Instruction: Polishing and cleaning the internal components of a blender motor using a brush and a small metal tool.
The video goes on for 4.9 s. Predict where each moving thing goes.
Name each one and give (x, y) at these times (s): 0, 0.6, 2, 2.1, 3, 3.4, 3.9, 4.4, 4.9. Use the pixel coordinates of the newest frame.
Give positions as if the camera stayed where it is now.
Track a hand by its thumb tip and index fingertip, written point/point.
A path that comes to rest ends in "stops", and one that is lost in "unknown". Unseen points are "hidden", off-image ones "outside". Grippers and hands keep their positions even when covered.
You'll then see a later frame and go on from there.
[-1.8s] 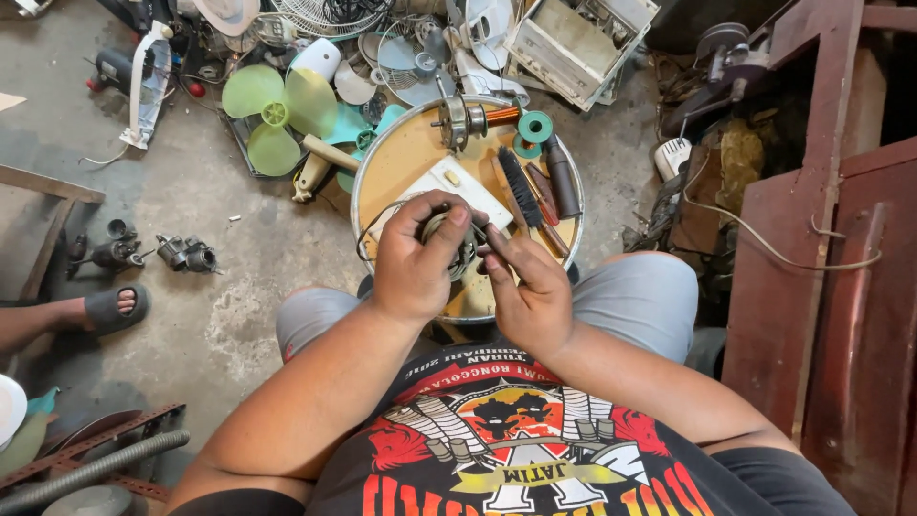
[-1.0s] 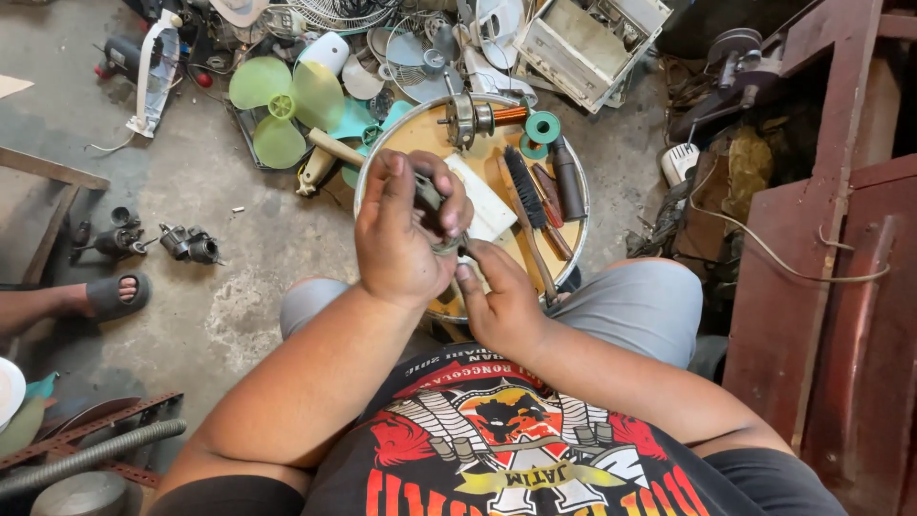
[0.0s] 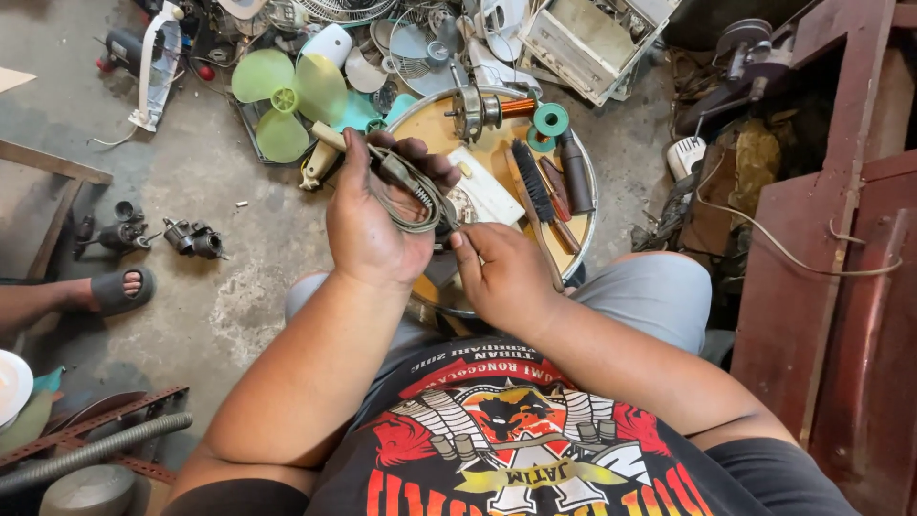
coiled grey power cord: (407, 191) (458, 219) (326, 247) (318, 257) (441, 302) (450, 322) (458, 334) (460, 325) (465, 314)
white blender motor base: (473, 198) (473, 198) (442, 216) (442, 215) (451, 211) stops
left hand: (347, 136)/(388, 143) (439, 208)/(466, 198) (307, 209)/(348, 215) (293, 231)/(344, 239) (470, 311)/(440, 283) (477, 332)/(450, 279) (495, 359)/(456, 275) (488, 353)/(450, 288) (490, 350)/(463, 287)
right hand: (458, 232)/(456, 252) (454, 271)/(461, 264) (436, 260)/(435, 216) (435, 257)/(436, 214) (453, 310)/(438, 286) (468, 330)/(458, 307) (461, 329)/(458, 312) (473, 329)/(476, 312) (475, 316)/(485, 306)

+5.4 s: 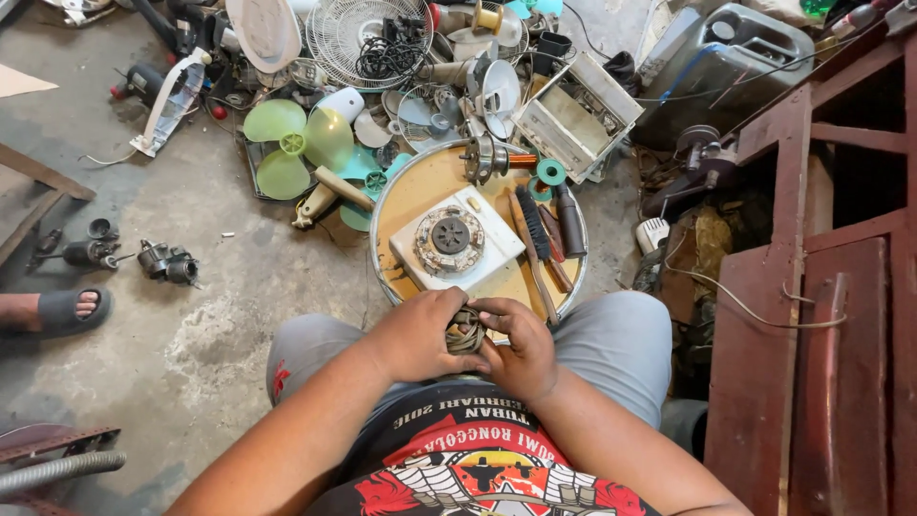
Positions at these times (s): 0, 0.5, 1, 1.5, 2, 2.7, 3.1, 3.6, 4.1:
coiled grey power cord: (464, 331) (463, 321) (471, 318) (467, 317) (462, 295) (461, 308) (452, 290) (465, 293) (457, 287)
left hand: (493, 371)/(466, 306) (438, 340)/(450, 303) (450, 328)/(463, 295) (452, 317)/(452, 305) (470, 309)/(455, 284) (467, 293)/(452, 288) (438, 265)/(438, 281) (459, 271)/(449, 291) (451, 287)/(453, 262)
right hand: (470, 325)/(481, 319) (476, 332)/(474, 298) (468, 321)/(474, 303) (467, 327)/(474, 302) (482, 305)/(482, 287) (460, 321)/(469, 316) (457, 301)/(459, 285) (465, 296)/(463, 273) (471, 291)/(473, 276)

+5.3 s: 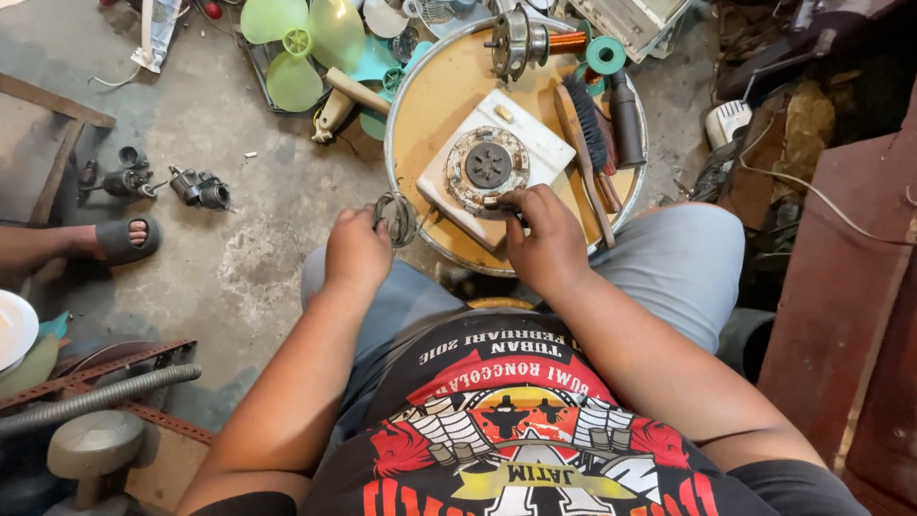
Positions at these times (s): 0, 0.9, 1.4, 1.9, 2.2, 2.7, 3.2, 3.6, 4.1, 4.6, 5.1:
coiled grey power cord: (394, 219) (397, 201) (423, 156) (415, 162) (421, 165) (403, 176) stops
white blender motor base: (494, 165) (491, 166) (496, 175) (497, 173) (502, 173) (507, 173) (518, 177) (516, 178) (514, 187) (531, 162) (520, 164)
wooden brush with black bristles: (583, 148) (583, 148) (583, 148) (583, 148) (583, 148) (583, 148) (583, 148) (588, 136) (597, 124) (584, 156) (594, 161)
left hand: (383, 222)/(369, 209) (384, 205)/(374, 202) (416, 162)/(404, 144) (408, 162)/(391, 144) (411, 147)/(379, 127) (512, 186)/(504, 144) (529, 177)/(490, 149) (528, 155)/(518, 147) (524, 182)/(511, 155) (536, 162)/(509, 145) (520, 153)/(504, 141)
right hand: (510, 218)/(504, 200) (476, 217)/(489, 156) (484, 230)/(487, 167) (483, 228)/(488, 165) (483, 227)/(488, 165) (521, 213)/(552, 125) (543, 199)/(553, 175) (582, 193)/(596, 166) (589, 176)/(614, 136) (588, 204)/(601, 161) (598, 213)/(606, 168)

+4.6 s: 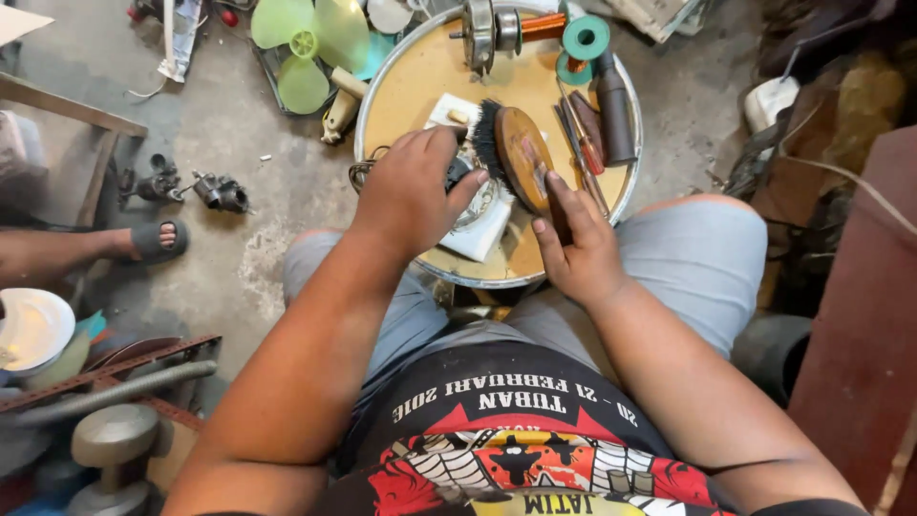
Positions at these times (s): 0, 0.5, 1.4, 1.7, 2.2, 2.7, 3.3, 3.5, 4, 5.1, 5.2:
white blender motor base: (466, 178) (455, 181) (437, 174) (428, 176) (422, 182) (408, 184) stops
wooden brush with black bristles: (524, 169) (529, 177) (482, 178) (484, 179) (497, 158) (505, 167) (491, 174) stops
red-handled screwdriver: (585, 140) (585, 140) (585, 140) (585, 140) (585, 140) (585, 140) (585, 147) (579, 147) (584, 139) (625, 147) (622, 163)
left hand: (478, 176)/(447, 159) (460, 166)/(444, 154) (449, 191)/(433, 156) (450, 203)/(435, 157) (442, 201)/(438, 163) (429, 187)/(413, 163) (439, 188)/(421, 166) (436, 185)/(421, 165) (432, 185)/(421, 166) stops
right hand: (541, 220)/(549, 173) (548, 232)/(553, 182) (494, 189)/(499, 142) (500, 207)/(496, 155) (511, 192)/(519, 137) (526, 212)/(538, 146) (559, 200)/(583, 174) (564, 193)/(578, 172) (568, 171)/(573, 149) (628, 160)/(615, 148) (623, 170)/(606, 165)

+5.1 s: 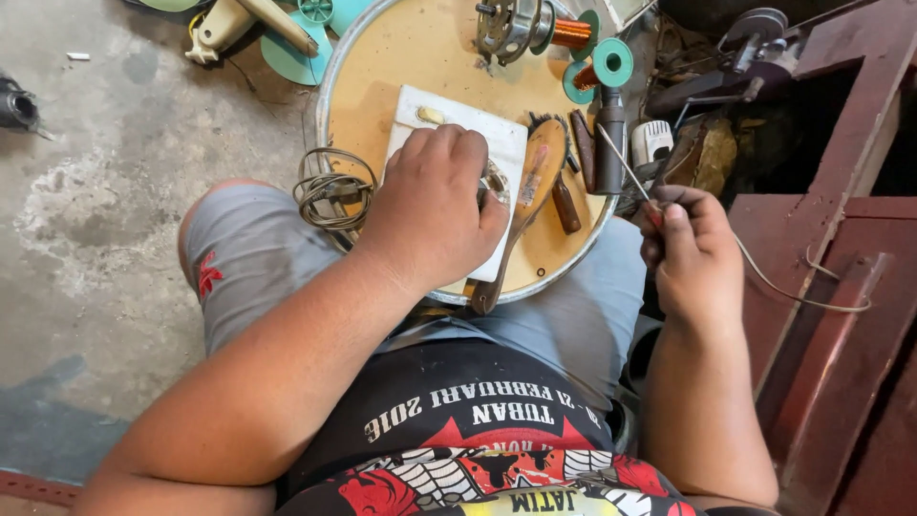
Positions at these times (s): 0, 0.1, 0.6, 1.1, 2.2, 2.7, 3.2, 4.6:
red-handled screwdriver: (635, 181) (636, 198) (573, 236) (550, 232) (546, 229) (556, 219) (559, 219) (538, 225)
right hand: (675, 208)/(660, 191) (675, 218)/(659, 209) (583, 268)/(576, 238) (558, 276)/(548, 250) (560, 276)/(546, 255) (572, 268)/(559, 246) (573, 265)/(562, 242) (558, 274)/(557, 247)

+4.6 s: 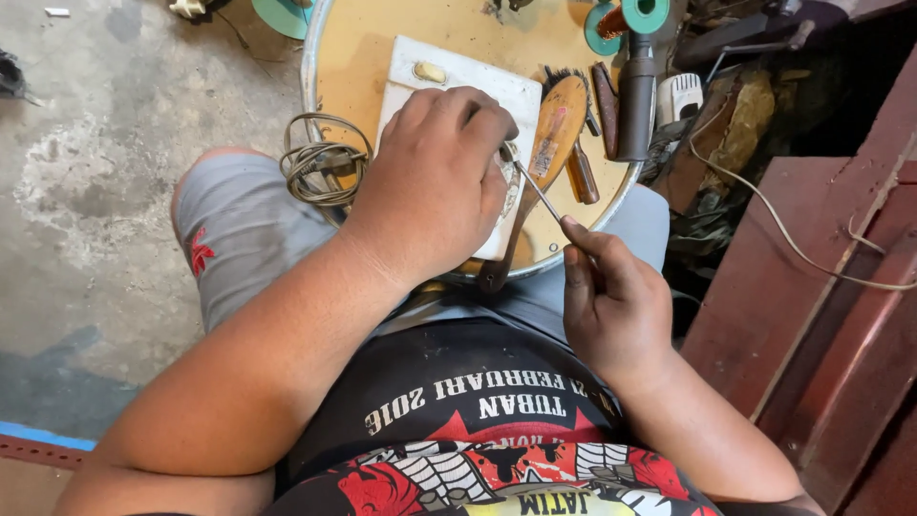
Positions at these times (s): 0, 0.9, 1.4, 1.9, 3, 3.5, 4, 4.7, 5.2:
white blender motor base: (456, 146) (462, 148) (463, 149) (473, 142) (470, 143) (472, 147) (477, 148) (483, 148) (487, 145)
red-handled screwdriver: (552, 211) (553, 211) (566, 218) (654, 278) (553, 201) (562, 198) stops
left hand: (483, 163)/(502, 134) (506, 165)/(491, 136) (520, 190)/(486, 140) (514, 185)/(490, 132) (508, 178)/(491, 138) (509, 180)/(495, 118) (512, 178)/(490, 142) (509, 174)/(506, 150) (513, 172)/(511, 156)
right hand: (573, 255)/(573, 224) (579, 257)/(577, 227) (574, 255)/(580, 224) (657, 331)/(747, 290) (570, 247)/(567, 201) (587, 242)/(576, 198) (574, 246)/(569, 203) (588, 234)/(577, 202) (579, 237)/(567, 210)

